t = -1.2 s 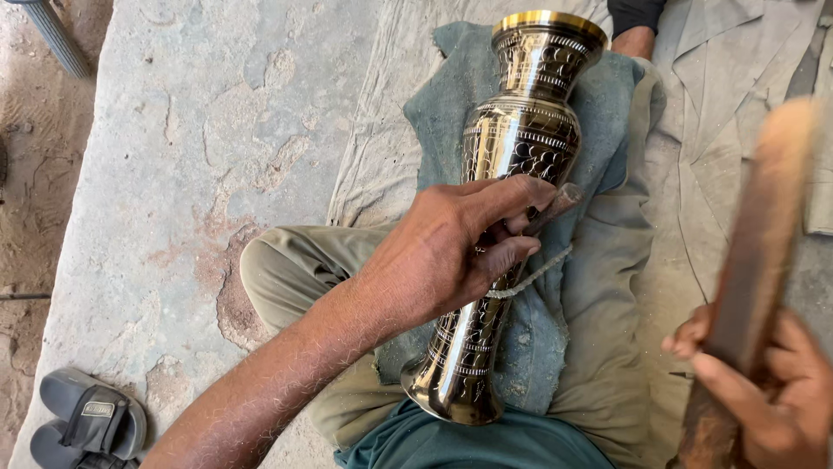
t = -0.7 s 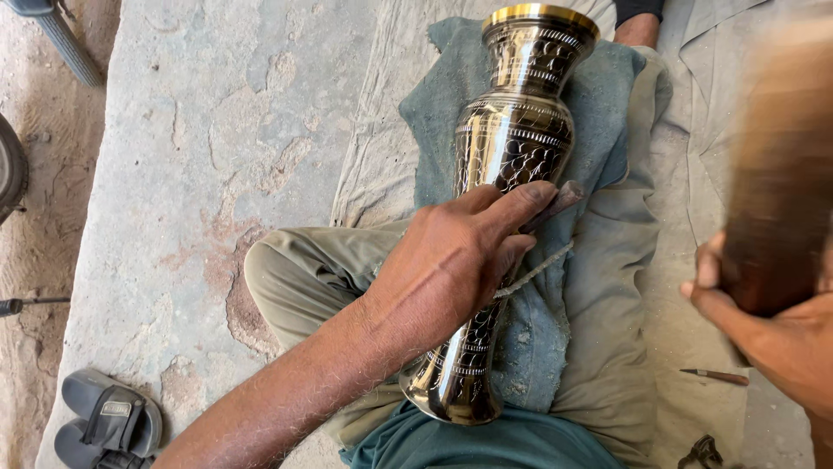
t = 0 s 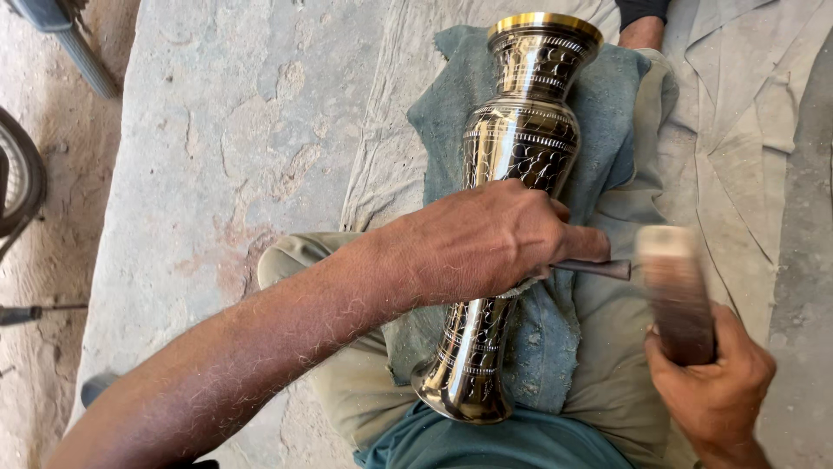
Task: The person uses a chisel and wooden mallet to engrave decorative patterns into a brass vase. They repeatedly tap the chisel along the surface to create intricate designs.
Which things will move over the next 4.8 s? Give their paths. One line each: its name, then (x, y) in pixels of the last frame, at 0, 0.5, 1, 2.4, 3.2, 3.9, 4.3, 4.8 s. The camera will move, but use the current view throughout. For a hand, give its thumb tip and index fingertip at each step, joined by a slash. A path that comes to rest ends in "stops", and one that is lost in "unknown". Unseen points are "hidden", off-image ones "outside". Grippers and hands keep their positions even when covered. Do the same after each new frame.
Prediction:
metal chisel: (588, 267) (594, 303) (582, 252) (558, 228) (494, 233) (575, 239) (586, 256) (584, 267)
wooden mallet stick: (677, 297) (759, 392) (802, 311) (770, 254) (692, 302) (756, 388) (765, 279) (758, 378)
left hand: (565, 245)/(610, 246) (586, 270)/(618, 288) (548, 254)/(596, 232) (543, 253)/(563, 204) (502, 270)/(511, 226) (530, 264)/(577, 217) (546, 259)/(594, 232) (558, 265)/(612, 243)
right hand: (655, 329)/(679, 318) (653, 343)/(675, 345) (710, 322)/(740, 295) (687, 290)/(718, 272) (631, 340)/(648, 314) (743, 346)/(771, 347) (721, 346)/(742, 334) (689, 366)/(703, 352)

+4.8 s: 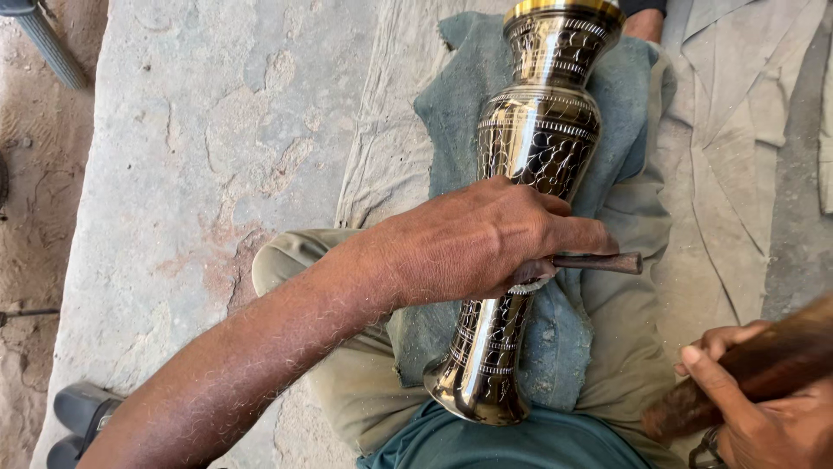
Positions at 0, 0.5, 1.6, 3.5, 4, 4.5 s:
metal chisel: (595, 262) (603, 284) (545, 209) (514, 194) (501, 198) (532, 216)
wooden mallet stick: (755, 369) (734, 367) (747, 118) hidden hidden hidden
left hand: (567, 260)/(624, 237) (578, 259)/(632, 269) (536, 250)/(547, 190) (519, 237)/(511, 173) (514, 237)/(497, 178) (520, 248)/(539, 197)
right hand: (687, 358)/(701, 344) (653, 376)/(688, 369) (773, 191)/(790, 181) unknown

